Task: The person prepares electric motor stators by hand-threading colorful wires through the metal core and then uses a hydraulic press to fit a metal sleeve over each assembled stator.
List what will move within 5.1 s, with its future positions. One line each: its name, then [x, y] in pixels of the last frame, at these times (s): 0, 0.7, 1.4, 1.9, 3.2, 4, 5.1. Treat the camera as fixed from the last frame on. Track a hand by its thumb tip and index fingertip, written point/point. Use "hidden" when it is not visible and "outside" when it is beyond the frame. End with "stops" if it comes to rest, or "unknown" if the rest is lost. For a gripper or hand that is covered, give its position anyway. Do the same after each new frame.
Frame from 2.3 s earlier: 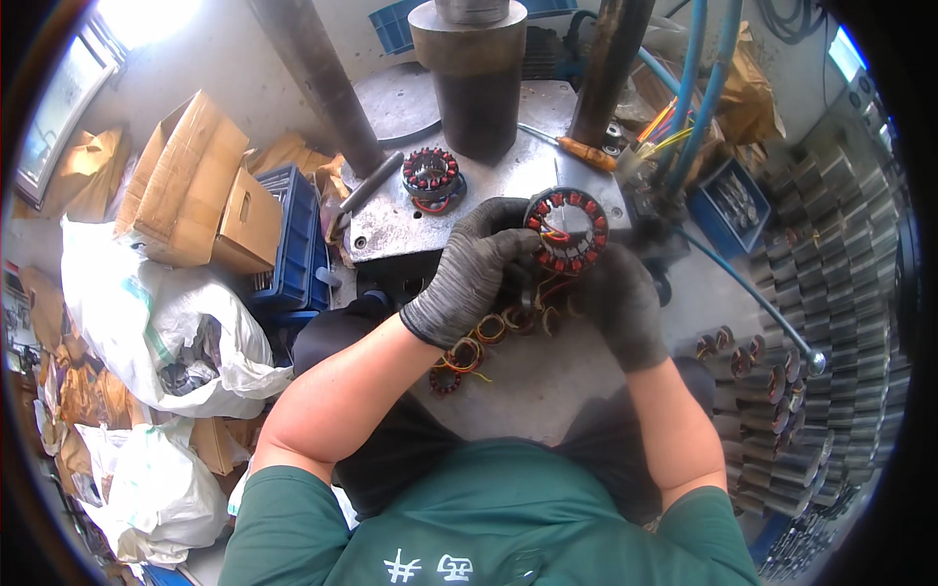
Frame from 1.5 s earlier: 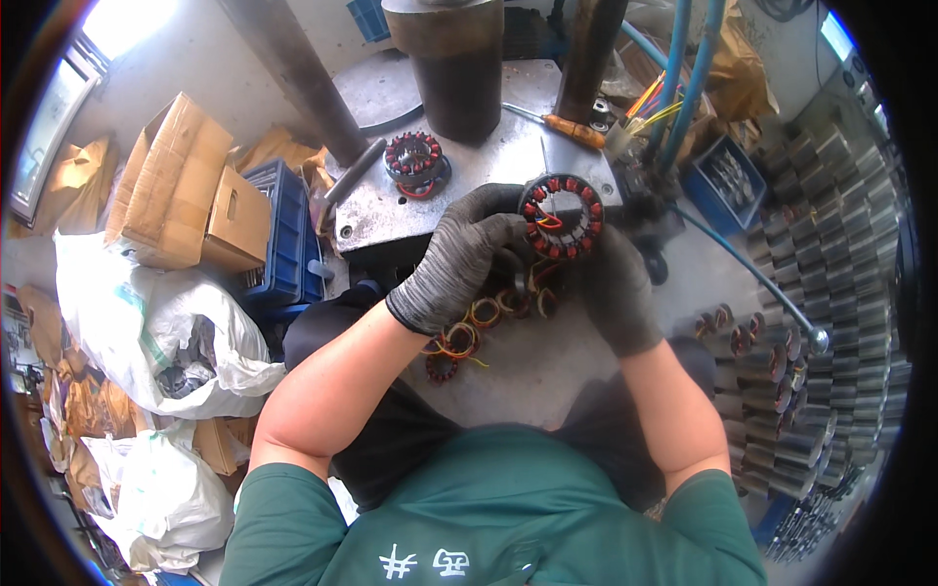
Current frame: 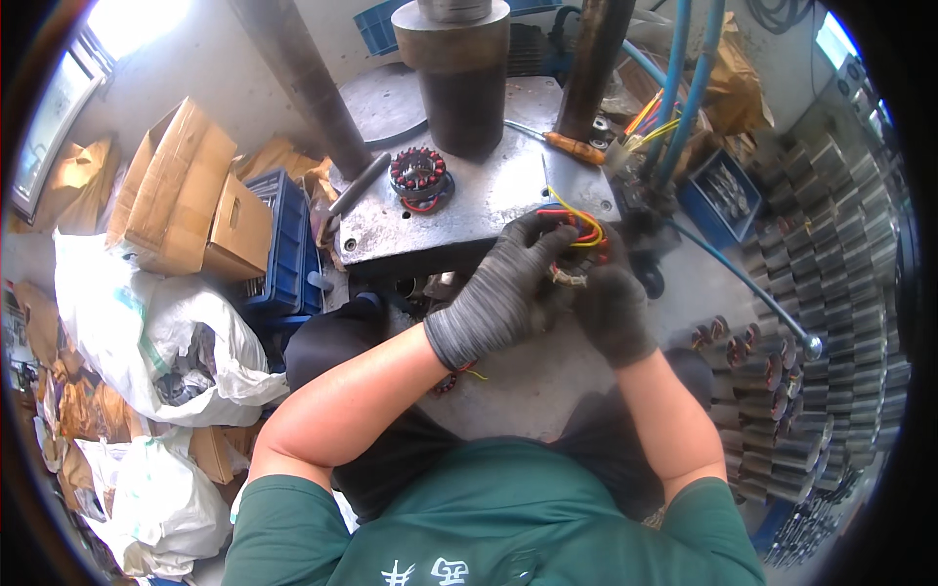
motor stator with red coils and colored wires: [573, 245] [579, 251] [573, 246] [571, 250] [483, 173] [476, 180] [501, 201]
left hand: [559, 281]/[574, 224] [572, 280]/[555, 218] [561, 257]/[549, 220] [564, 271]/[555, 239] [518, 214]/[468, 138] [508, 214]/[455, 144] [534, 247]/[485, 145]
right hand: [592, 267]/[578, 219] [596, 258]/[589, 224] [582, 264]/[584, 235] [585, 265]/[582, 236] [559, 234]/[546, 186] [599, 177]/[595, 182] [635, 221]/[626, 201]

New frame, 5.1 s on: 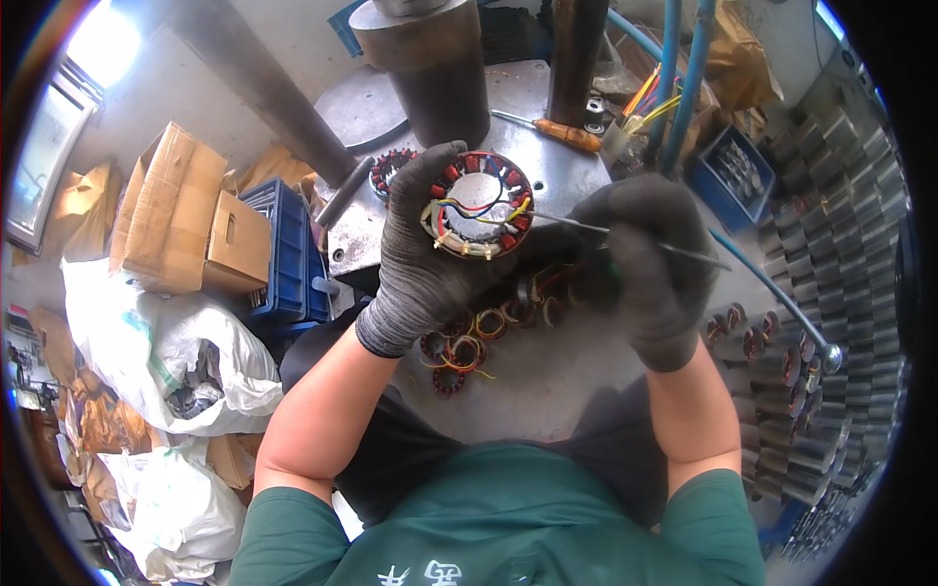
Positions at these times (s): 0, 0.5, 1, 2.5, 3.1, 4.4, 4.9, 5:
motor stator with red coils and colored wires: [479, 205] [474, 199] [476, 203] [492, 216] [430, 97] outside outside outside
left hand: [521, 251]/[454, 146] [526, 242]/[447, 156] [516, 238]/[443, 150] [523, 255]/[448, 146] [493, 163]/[406, 78] outside outside outside
right hand: [624, 224]/[611, 202] [610, 224]/[601, 209] [605, 225]/[590, 211] [547, 207]/[545, 177] [528, 271]/[526, 252] [539, 287]/[540, 273] [522, 283]/[523, 267] [532, 280]/[531, 264]

